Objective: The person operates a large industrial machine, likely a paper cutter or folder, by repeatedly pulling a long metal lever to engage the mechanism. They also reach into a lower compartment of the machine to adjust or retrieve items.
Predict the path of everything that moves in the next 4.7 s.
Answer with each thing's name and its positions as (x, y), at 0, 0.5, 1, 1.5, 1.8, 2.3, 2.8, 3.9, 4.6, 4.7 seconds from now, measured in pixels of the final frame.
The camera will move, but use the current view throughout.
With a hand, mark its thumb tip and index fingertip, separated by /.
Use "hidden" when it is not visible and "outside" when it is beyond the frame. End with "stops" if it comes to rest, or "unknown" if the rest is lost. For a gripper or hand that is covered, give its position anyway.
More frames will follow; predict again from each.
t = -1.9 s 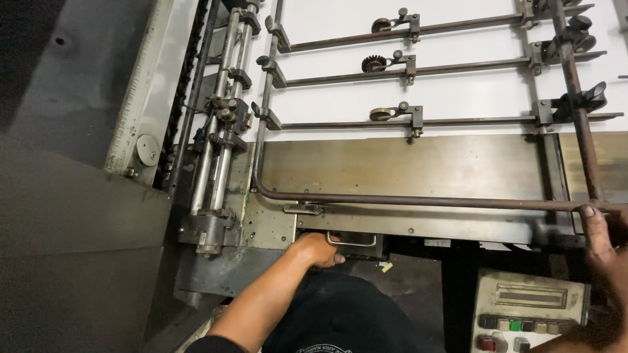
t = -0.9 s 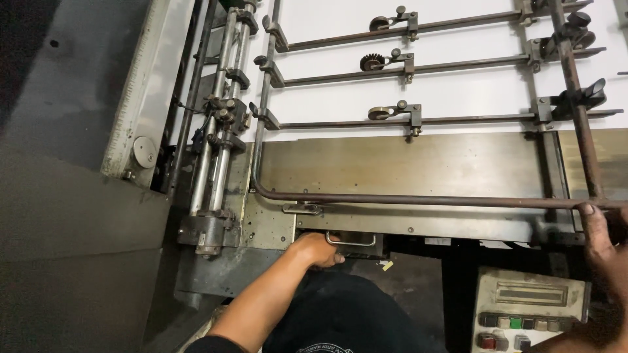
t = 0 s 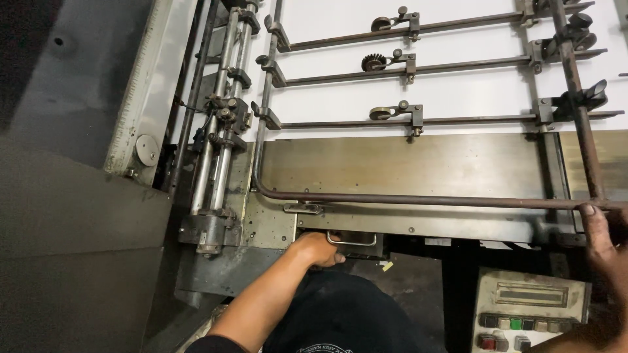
right hand: (590, 214)/(596, 228) (591, 216)/(596, 231) (593, 217)/(597, 232) (593, 218)/(594, 231) (592, 217)/(597, 232) (591, 216)/(597, 231) (591, 206)/(615, 218) (587, 203)/(608, 209) stops

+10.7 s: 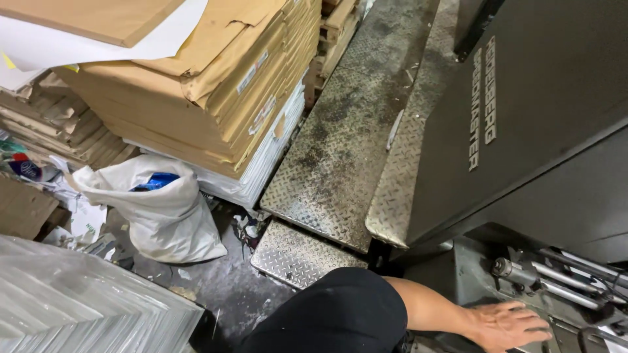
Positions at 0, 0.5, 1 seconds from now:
left hand: outside/(550, 337) outside/(543, 337) outside/(545, 349)

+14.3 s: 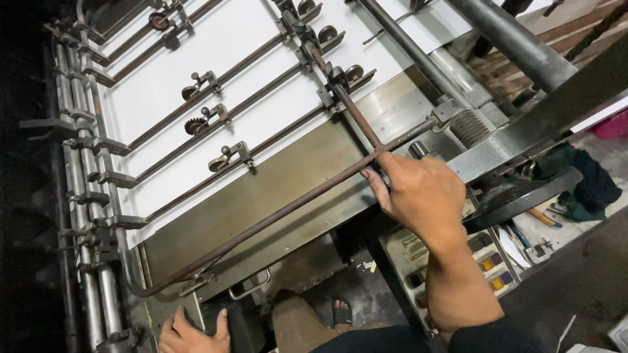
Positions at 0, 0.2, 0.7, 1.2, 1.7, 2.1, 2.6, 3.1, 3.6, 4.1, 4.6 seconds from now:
left hand: (225, 309)/(180, 311) (226, 310)/(180, 310) (226, 309)/(181, 310) (223, 313)/(177, 310) (223, 311)/(177, 309) (222, 315)/(176, 313) (220, 318)/(173, 316) stops
right hand: (368, 173)/(386, 168) (368, 172)/(387, 168) (368, 173)/(387, 170) (366, 175)/(385, 167) (365, 172)/(385, 165) (368, 175)/(384, 164) (369, 179)/(385, 169) (366, 180)/(381, 169) (371, 179)/(391, 176) (372, 178)/(392, 175) (372, 179)/(397, 179)

